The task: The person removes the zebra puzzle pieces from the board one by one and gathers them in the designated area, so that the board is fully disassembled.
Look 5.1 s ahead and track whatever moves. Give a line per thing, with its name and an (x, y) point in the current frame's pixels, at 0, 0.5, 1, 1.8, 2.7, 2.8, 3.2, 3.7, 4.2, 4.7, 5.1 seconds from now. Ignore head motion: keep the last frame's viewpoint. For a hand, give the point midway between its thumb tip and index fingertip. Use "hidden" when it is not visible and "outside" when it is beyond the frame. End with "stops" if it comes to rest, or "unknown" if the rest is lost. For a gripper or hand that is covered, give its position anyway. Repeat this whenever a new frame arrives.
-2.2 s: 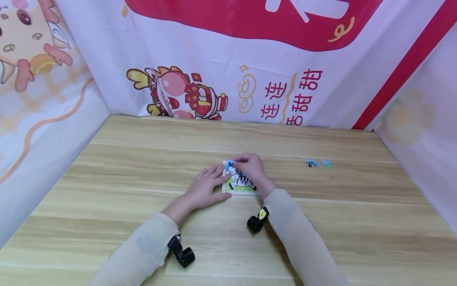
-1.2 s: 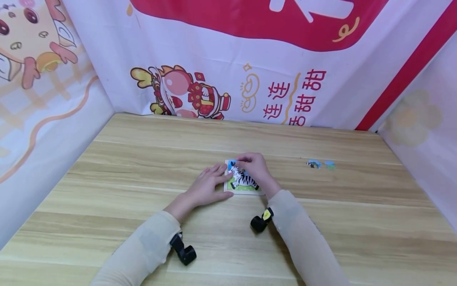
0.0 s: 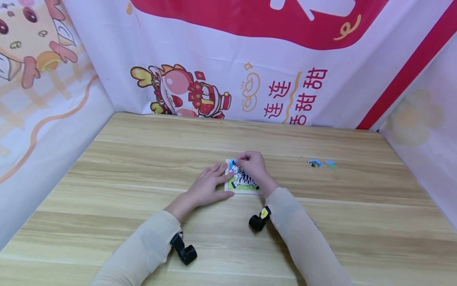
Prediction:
blue puzzle piece with zebra head: (233, 164) (236, 161) (242, 157) (269, 152) (293, 152) (293, 153) (297, 154) (295, 160) stops
right hand: (234, 161) (236, 158) (242, 152) (268, 147) (290, 148) (291, 149) (295, 149) (294, 155) (294, 156) (295, 154) (298, 150)

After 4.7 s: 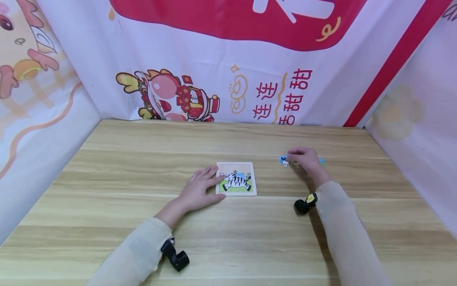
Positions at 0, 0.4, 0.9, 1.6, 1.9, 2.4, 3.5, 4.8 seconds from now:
right hand: (285, 154) (288, 149) (278, 150) (255, 166) (255, 169) (251, 171) (245, 177) (245, 175)

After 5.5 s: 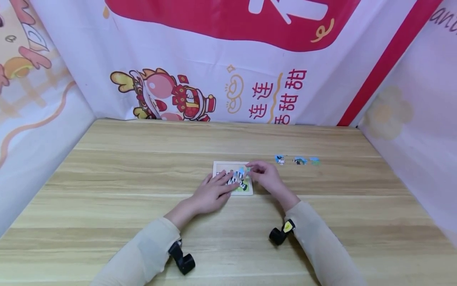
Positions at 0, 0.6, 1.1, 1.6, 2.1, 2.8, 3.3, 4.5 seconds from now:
puzzle piece with zebra rump: (245, 171) (260, 165) (283, 166) (317, 168) (330, 174) (323, 175) stops
right hand: (244, 169) (260, 161) (282, 159) (316, 163) (329, 168) (322, 170) (323, 171) (316, 166)

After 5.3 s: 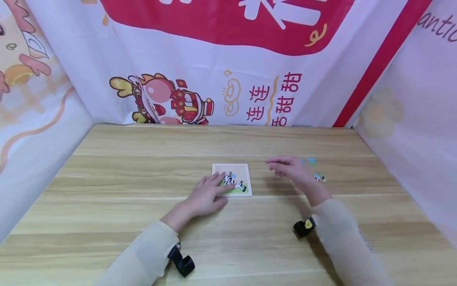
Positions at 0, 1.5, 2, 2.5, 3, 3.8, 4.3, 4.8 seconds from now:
right hand: (265, 162) (231, 178) (230, 179) (229, 179) (229, 179) (230, 178) (230, 175) (232, 174)

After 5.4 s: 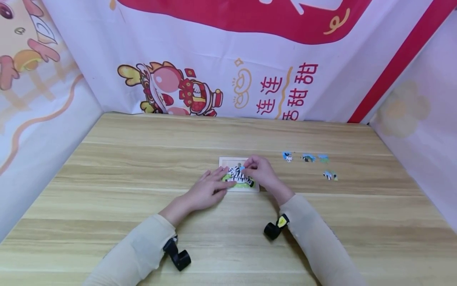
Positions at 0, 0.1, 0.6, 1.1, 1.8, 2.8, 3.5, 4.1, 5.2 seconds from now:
puzzle piece with striped zebra body: (239, 172) (239, 172) (243, 170) (248, 167) (275, 165) (316, 167) (316, 173) stops
right hand: (239, 169) (240, 169) (244, 169) (249, 166) (274, 161) (315, 162) (314, 167) (314, 168) (301, 156)

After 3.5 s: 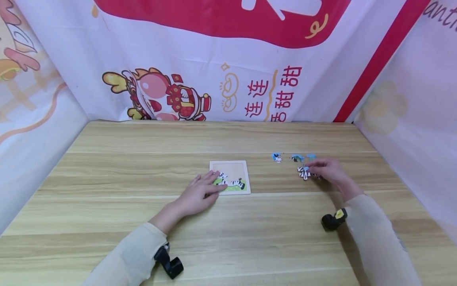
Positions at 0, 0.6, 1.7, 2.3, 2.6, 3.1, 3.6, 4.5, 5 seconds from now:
right hand: (303, 167) (302, 167) (289, 156) (249, 160) (232, 165) (219, 175) stops

